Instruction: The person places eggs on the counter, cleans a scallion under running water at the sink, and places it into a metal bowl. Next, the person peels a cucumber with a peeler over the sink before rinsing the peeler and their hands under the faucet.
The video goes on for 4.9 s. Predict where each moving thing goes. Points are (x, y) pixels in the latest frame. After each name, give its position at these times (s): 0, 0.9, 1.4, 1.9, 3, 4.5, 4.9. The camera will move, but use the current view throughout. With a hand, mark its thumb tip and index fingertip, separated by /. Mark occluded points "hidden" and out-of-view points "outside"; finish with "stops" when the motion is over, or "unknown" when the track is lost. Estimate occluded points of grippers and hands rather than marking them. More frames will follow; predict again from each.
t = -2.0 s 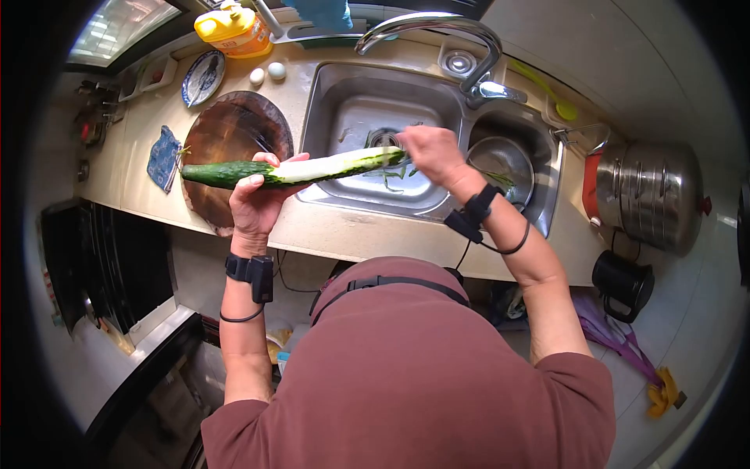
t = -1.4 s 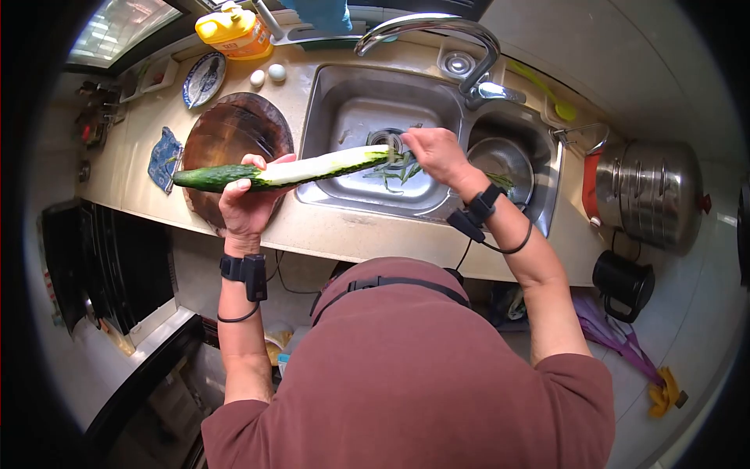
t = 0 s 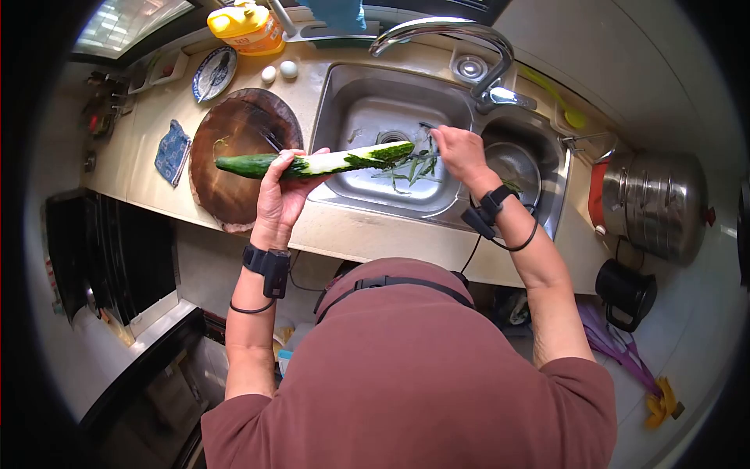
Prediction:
dark vegetable peeler: (430, 136) (414, 146) (421, 152) (353, 162) (385, 148) (424, 142) (409, 155)
left hand: (288, 155)/(299, 154) (269, 163)/(279, 154) (259, 163)/(273, 153) (303, 147)/(315, 147) (285, 147)/(300, 149) (249, 154)/(267, 152) (276, 153)/(294, 135)
right hand: (432, 132)/(441, 142) (420, 141)/(431, 147) (427, 144)/(437, 152) (362, 152)/(375, 157) (400, 137)/(402, 143) (429, 136)/(437, 143) (408, 134)/(400, 157)

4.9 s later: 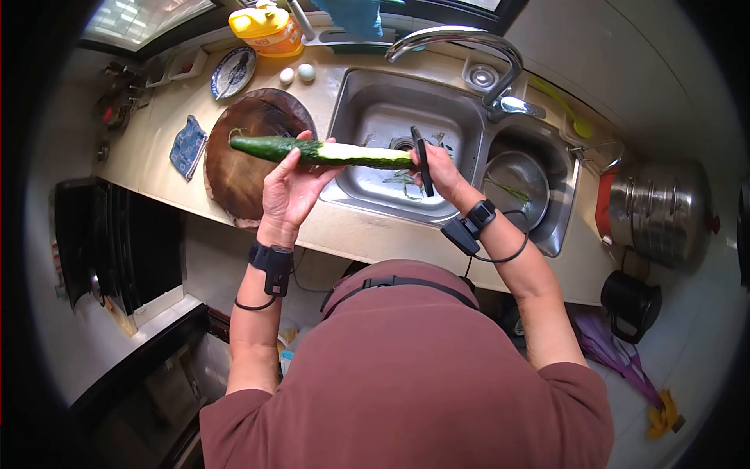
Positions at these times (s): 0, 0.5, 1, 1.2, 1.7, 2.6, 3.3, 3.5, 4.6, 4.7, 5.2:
dark vegetable peeler: (421, 158) (418, 146) (417, 165) (439, 150) (429, 151) (432, 161) (394, 153) (379, 157) (422, 149) (399, 152) (437, 153)
left hand: (293, 148)/(312, 133) (317, 146)/(333, 144) (316, 153)/(328, 143) (311, 147)/(324, 140) (305, 142)/(319, 140) (291, 146)/(314, 137) (338, 151)/(350, 148) (336, 153)/(344, 148) (322, 145)/(333, 141) (329, 140)/(345, 140) (325, 146)/(337, 145)
right hand: (420, 138)/(412, 160) (422, 140)/(427, 152) (423, 156)/(432, 164) (443, 147)/(451, 158) (435, 146)/(444, 155) (433, 140)/(421, 160) (402, 145)/(407, 155) (393, 149)/(400, 157) (431, 144)/(438, 155) (409, 146)/(417, 156) (441, 151)/(450, 161)

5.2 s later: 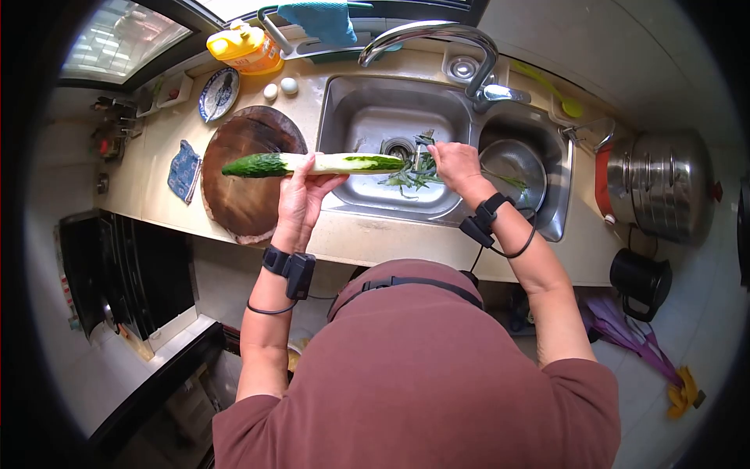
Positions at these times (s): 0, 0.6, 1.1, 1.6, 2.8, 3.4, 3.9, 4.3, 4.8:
long green cucumber: (313, 163) (306, 163) (308, 161) (309, 162) (307, 167) (324, 155) (348, 163) (380, 144) (348, 163)
dark vegetable peeler: (423, 150) (423, 155) (388, 150) (375, 161) (422, 146) (357, 183) (373, 195) (401, 187) (390, 202)
left hand: (310, 158)/(321, 155) (300, 160)/(312, 155) (304, 155)/(315, 154) (294, 156)/(307, 152) (284, 164)/(297, 153) (325, 180)/(333, 152) (347, 182)/(347, 162) (343, 166)/(329, 153) (353, 156)/(372, 148)
right hand: (427, 148)/(438, 157) (429, 150)/(437, 159) (397, 144)/(405, 151) (387, 149)/(399, 156) (430, 139)/(437, 150) (359, 174)/(371, 162) (375, 187)/(384, 172) (402, 180)/(407, 175) (390, 192)/(396, 185)

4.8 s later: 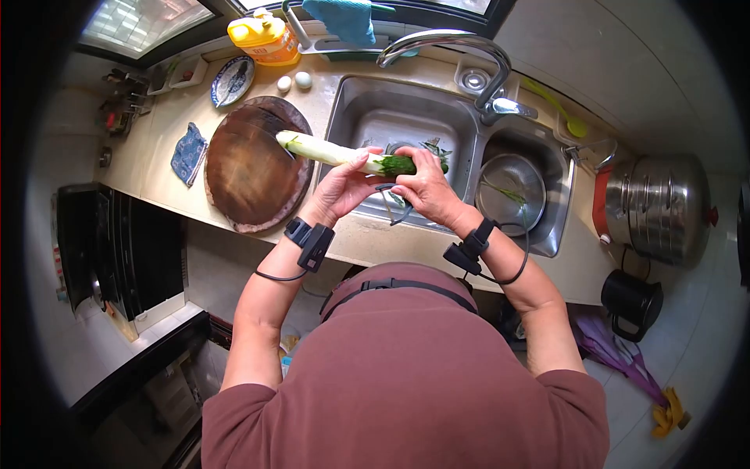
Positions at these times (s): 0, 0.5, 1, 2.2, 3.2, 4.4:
long green cucumber: (357, 159) (343, 162) (322, 158) (312, 166) (315, 173) (317, 175)
dark vegetable peeler: (394, 202) (373, 168) (442, 156) (393, 153) (401, 153) (385, 160)
left hand: (363, 152)/(382, 147) (354, 158)/(372, 153) (320, 156)/(340, 136) (341, 172)/(349, 135) (332, 167)/(343, 158) (346, 175)/(343, 138)
right hand: (395, 191)/(401, 185) (384, 156)/(396, 162) (447, 151)/(454, 159) (400, 144)/(407, 152) (407, 149)/(410, 159) (395, 150)/(401, 155)

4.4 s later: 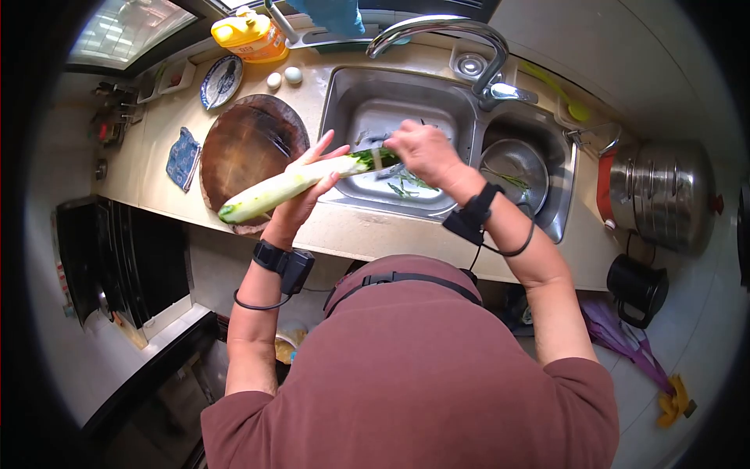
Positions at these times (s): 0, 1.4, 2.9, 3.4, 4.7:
long green cucumber: (311, 176) (301, 165) (303, 158) (297, 164) (314, 162)
dark vegetable peeler: (381, 155) (408, 150) (372, 150) (417, 130) (378, 155)
left hand: (340, 174)/(335, 135) (322, 169)/(325, 147) (330, 151)/(338, 138) (322, 163)/(325, 146) (331, 157)/(335, 148)
right hand: (391, 144)/(397, 148) (401, 136)/(398, 160) (384, 139)/(394, 145) (421, 126)/(428, 138) (386, 145)/(392, 150)

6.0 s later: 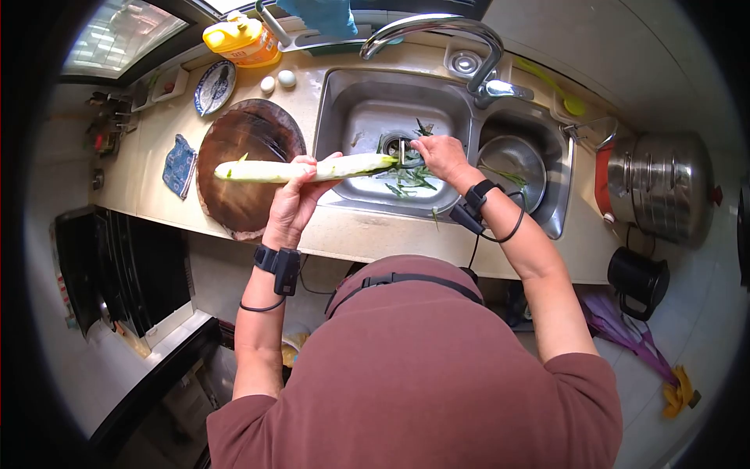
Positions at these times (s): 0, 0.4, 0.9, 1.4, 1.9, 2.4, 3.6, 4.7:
long green cucumber: (307, 170) (302, 162) (300, 162) (307, 166) (309, 164) (294, 161) (297, 154) (291, 162)
dark vegetable peeler: (407, 150) (391, 144) (422, 139) (404, 143) (376, 156) (428, 149) (421, 131) (406, 144)
left hand: (313, 172)/(312, 163) (292, 158)/(297, 153) (278, 158)/(287, 155) (336, 166)/(337, 145) (338, 157)/(340, 146) (300, 153)/(304, 146) (298, 148)/(303, 142) (292, 168)/(284, 159)
right hand: (413, 143)/(421, 150) (398, 136)/(410, 144) (427, 139)/(434, 149) (401, 132)/(401, 157) (387, 144)/(397, 153) (432, 143)/(440, 153) (427, 128)/(437, 137) (410, 136)/(419, 142)

